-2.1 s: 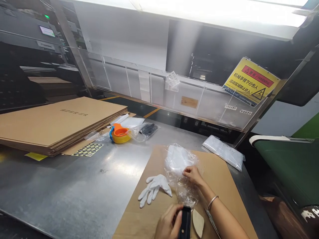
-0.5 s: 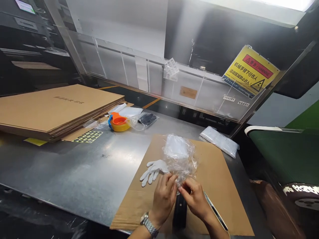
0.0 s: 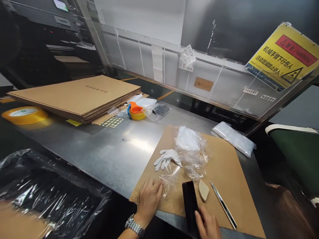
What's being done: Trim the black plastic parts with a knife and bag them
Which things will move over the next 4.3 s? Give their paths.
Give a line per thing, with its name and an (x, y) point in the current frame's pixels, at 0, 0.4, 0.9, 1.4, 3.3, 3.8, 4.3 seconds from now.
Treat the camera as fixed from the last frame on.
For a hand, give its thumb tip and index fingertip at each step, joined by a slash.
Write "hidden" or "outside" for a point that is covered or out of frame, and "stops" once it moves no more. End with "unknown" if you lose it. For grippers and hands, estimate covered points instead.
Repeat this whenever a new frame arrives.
black plastic housing: (190, 206) (177, 214) (168, 206) (147, 211) hidden hidden hidden
small clear plastic bag: (169, 181) (167, 182) (166, 194) (151, 203) hidden hidden hidden
black plastic housing: hidden hidden hidden hidden outside outside (193, 190)
left hand: (162, 183)/(164, 184) (163, 194)/(167, 191) (165, 209)/(170, 207) (141, 201)/(148, 196) unknown
right hand: (192, 213)/(191, 219) (182, 215)/(181, 225) (175, 209)/(177, 192) (160, 197)/(161, 201) outside outside (208, 194)/(206, 182)

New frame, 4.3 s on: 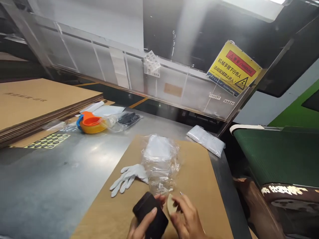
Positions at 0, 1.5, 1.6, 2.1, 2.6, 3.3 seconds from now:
black plastic housing: (151, 215) outside outside outside outside (125, 236)
beige wedge-shaped pad: (171, 205) outside (157, 238) outside outside (163, 228)
left hand: (153, 211)/(154, 198) (125, 213)/(143, 204) (126, 217)/(151, 210) (134, 222)/(158, 215) (137, 216)/(155, 212) (127, 207)/(138, 202)
right hand: (170, 213)/(169, 199) outside outside/(153, 231) outside outside outside/(157, 229)

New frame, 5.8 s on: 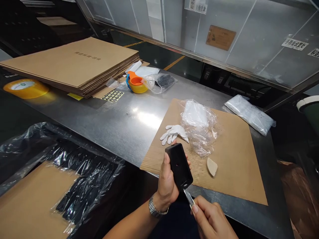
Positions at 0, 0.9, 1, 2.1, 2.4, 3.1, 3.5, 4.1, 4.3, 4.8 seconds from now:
black plastic housing: (179, 167) (172, 167) (172, 167) (179, 170) (179, 171) (180, 173) (183, 174) (185, 174) stops
slim utility knife: hidden (190, 200) (190, 200) (205, 194) (203, 201) (202, 204) (207, 200) (206, 201) (206, 201) (200, 207)
left hand: (167, 151)/(174, 143) (155, 159)/(162, 144) (155, 160)/(161, 144) (169, 152)/(178, 147) (170, 153)/(178, 146) (170, 155)/(176, 146) (176, 153)/(182, 148) (179, 153)/(185, 149) stops

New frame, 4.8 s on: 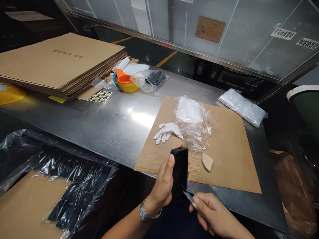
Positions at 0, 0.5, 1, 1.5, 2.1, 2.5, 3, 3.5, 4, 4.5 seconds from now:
black plastic housing: (180, 171) (181, 172) (183, 174) (184, 176) (185, 183) (185, 178) (191, 185) (188, 179) (174, 172) (174, 183)
slim utility knife: (195, 202) (206, 191) (221, 194) (222, 185) (235, 170) (215, 182) (213, 169) (200, 197) (203, 197) (197, 198)
left hand: (172, 153)/(177, 145) (176, 151)/(185, 150) (181, 153)/(188, 151) (186, 157)/(192, 158) (184, 160)/(197, 175) (182, 157)/(196, 170) (189, 163)/(201, 178) (184, 160)/(197, 171) (164, 180)/(169, 154) (161, 206)/(171, 166)
right hand: (192, 201)/(190, 219) (208, 191)/(202, 191) (207, 196)/(198, 187) (210, 186)/(202, 181) (220, 167)/(214, 165) (205, 182)/(204, 182) (202, 172)/(205, 168) (204, 200)/(198, 199) (204, 200)/(200, 197) (199, 198)/(194, 196)

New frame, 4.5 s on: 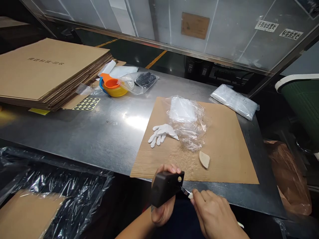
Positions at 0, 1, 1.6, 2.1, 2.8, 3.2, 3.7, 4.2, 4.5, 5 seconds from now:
black plastic housing: (167, 187) (169, 201) (170, 186) (170, 178) (191, 196) (190, 197) (192, 200) (190, 211) (189, 209) (187, 201)
slim utility knife: (194, 198) (194, 203) (191, 218) (206, 204) (212, 179) (222, 159) (226, 164) stops
left hand: (155, 213)/(164, 169) (155, 238)/(168, 180) unknown
right hand: (197, 197)/(192, 195) (201, 207)/(193, 194) (199, 211)/(193, 204) (209, 207)/(205, 206) (208, 180)/(203, 181) (221, 161)/(219, 156) (211, 170)/(206, 162) (196, 180)/(192, 177) (199, 167)/(195, 168) (200, 176)/(194, 169)

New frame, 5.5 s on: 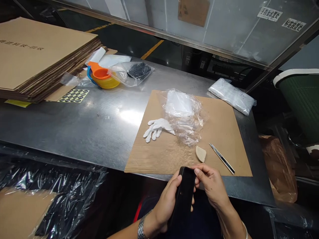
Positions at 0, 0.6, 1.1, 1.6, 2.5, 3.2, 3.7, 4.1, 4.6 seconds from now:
black plastic housing: (182, 199) (185, 195) (185, 194) (176, 183) (170, 164) (174, 177) stops
small clear plastic bag: hidden hidden hidden hidden (190, 130) (194, 130) (202, 120) (195, 134) (187, 146)
left hand: (184, 174)/(193, 176) (187, 178)/(192, 175) (187, 177)/(192, 176) (177, 163)/(189, 173) (174, 141)/(175, 132) (194, 118)/(194, 125) (194, 123)/(197, 119) (197, 111)/(203, 118) (186, 140)/(191, 141)
right hand: (195, 168)/(191, 171) (198, 181)/(192, 178) (197, 180)/(193, 178) (198, 155)/(196, 160) (195, 122)/(196, 120) (198, 123)/(200, 128) (209, 112)/(209, 110) (207, 124)/(202, 126) (212, 139)/(203, 141)

